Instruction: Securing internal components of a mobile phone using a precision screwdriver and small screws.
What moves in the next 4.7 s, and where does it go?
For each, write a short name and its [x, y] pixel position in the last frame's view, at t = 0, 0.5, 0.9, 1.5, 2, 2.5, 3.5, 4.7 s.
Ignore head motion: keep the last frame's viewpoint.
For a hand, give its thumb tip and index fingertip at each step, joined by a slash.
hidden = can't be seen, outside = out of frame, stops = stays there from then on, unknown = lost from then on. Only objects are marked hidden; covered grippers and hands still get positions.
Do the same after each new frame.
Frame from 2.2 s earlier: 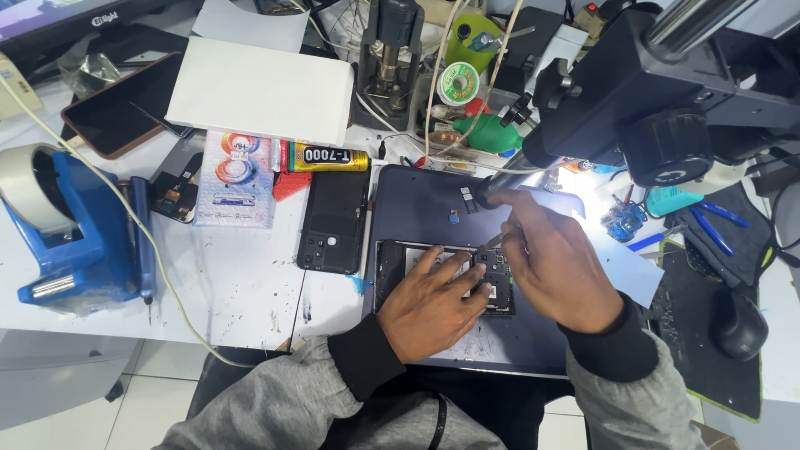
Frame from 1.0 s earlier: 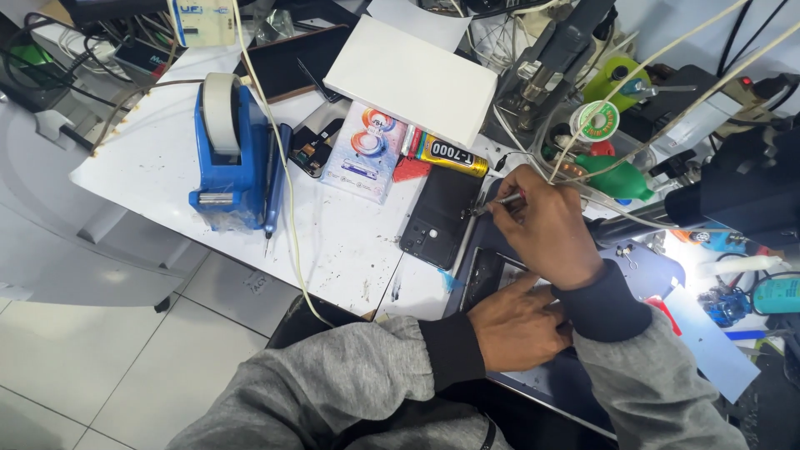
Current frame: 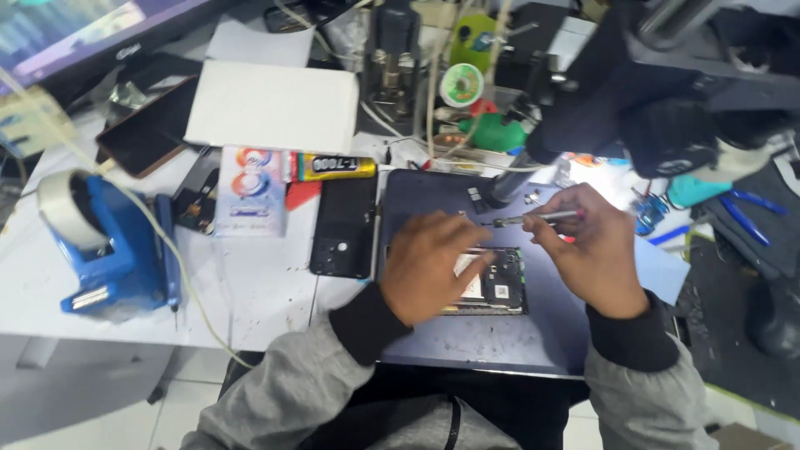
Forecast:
silver precision screwdriver with red cap: [538, 219] [537, 213] [540, 211] [536, 216] [538, 215] [541, 217] [538, 249] [527, 259]
left hand: [477, 251]/[481, 230] [472, 225]/[474, 224] [472, 228]/[471, 224] [480, 229]/[470, 226] [486, 227]/[473, 223] [489, 228]/[480, 222] [520, 304]/[515, 276] [496, 304]/[502, 288]
right hand: [521, 218]/[539, 209] [527, 214]/[541, 205] [532, 216]/[545, 205] [529, 220]/[539, 209] [530, 219]/[543, 211] [532, 223]/[543, 212] [542, 249]/[550, 233] [524, 262]/[551, 239]

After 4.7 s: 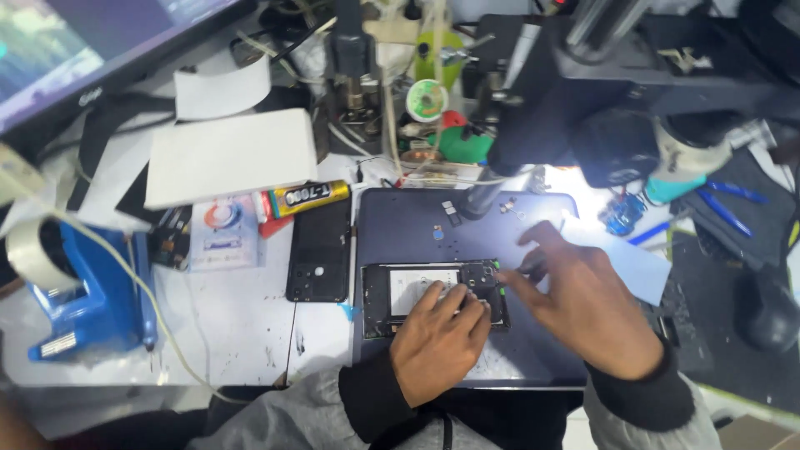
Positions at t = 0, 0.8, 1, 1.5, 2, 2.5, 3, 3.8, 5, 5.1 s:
silver precision screwdriver with red cap: [510, 278] [516, 247] [548, 265] [555, 299] [554, 300] [553, 301] [552, 301] [552, 300] [508, 286] [496, 290]
left hand: [480, 325]/[487, 308] [470, 318]/[473, 315] stops
right hand: [507, 281]/[533, 257] [499, 246]/[524, 242] [531, 274]/[558, 275] [543, 305]/[570, 304] [542, 307]/[568, 304] [542, 307]/[567, 305] [540, 306]/[566, 303] [541, 304]/[565, 302] [507, 284]/[504, 258] [507, 282]/[498, 254]

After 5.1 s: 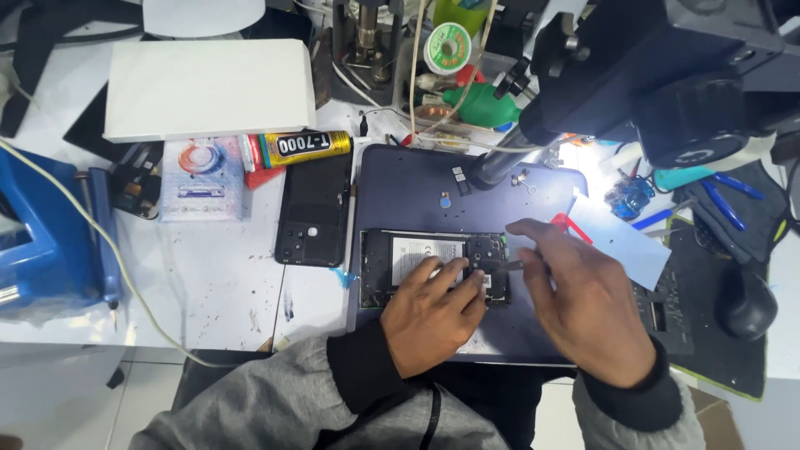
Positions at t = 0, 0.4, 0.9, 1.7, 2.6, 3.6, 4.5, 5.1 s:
silver precision screwdriver with red cap: [510, 266] [512, 267] [524, 261] [507, 221] [558, 292] [558, 297] [514, 296] [514, 296]
left hand: [469, 295]/[477, 293] [469, 298]/[477, 294] [471, 298]/[477, 294] [470, 295]/[477, 293] [486, 302]/[467, 295] stops
right hand: [523, 258]/[515, 228] [526, 256]/[520, 223] [512, 264]/[537, 241] [487, 218]/[517, 216] [546, 287]/[572, 292] [543, 292]/[578, 299] [516, 298]/[516, 263] [521, 290]/[514, 253]

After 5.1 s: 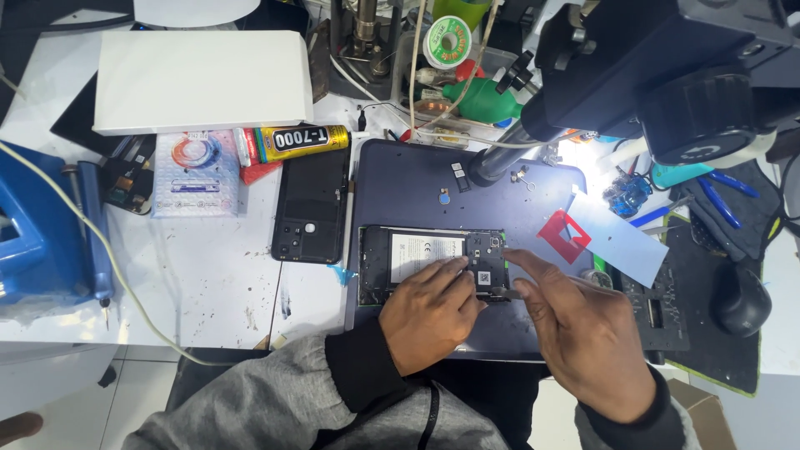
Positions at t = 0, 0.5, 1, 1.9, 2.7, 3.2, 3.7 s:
silver precision screwdriver with red cap: [514, 294] [511, 292] [511, 226] [550, 269] [543, 289] [540, 300] [502, 295]
left hand: [483, 296]/[467, 295] [483, 295]/[467, 298] [470, 289]/[462, 302] [488, 304]/[470, 273] [486, 303]/[470, 275] [486, 302]/[475, 280] [487, 303]/[473, 284]
right hand: [521, 288]/[514, 250] [517, 292]/[520, 262] [492, 222]/[520, 225] [542, 266]/[561, 273] [528, 280]/[552, 287] [516, 294]/[543, 295] [505, 280]/[502, 256]

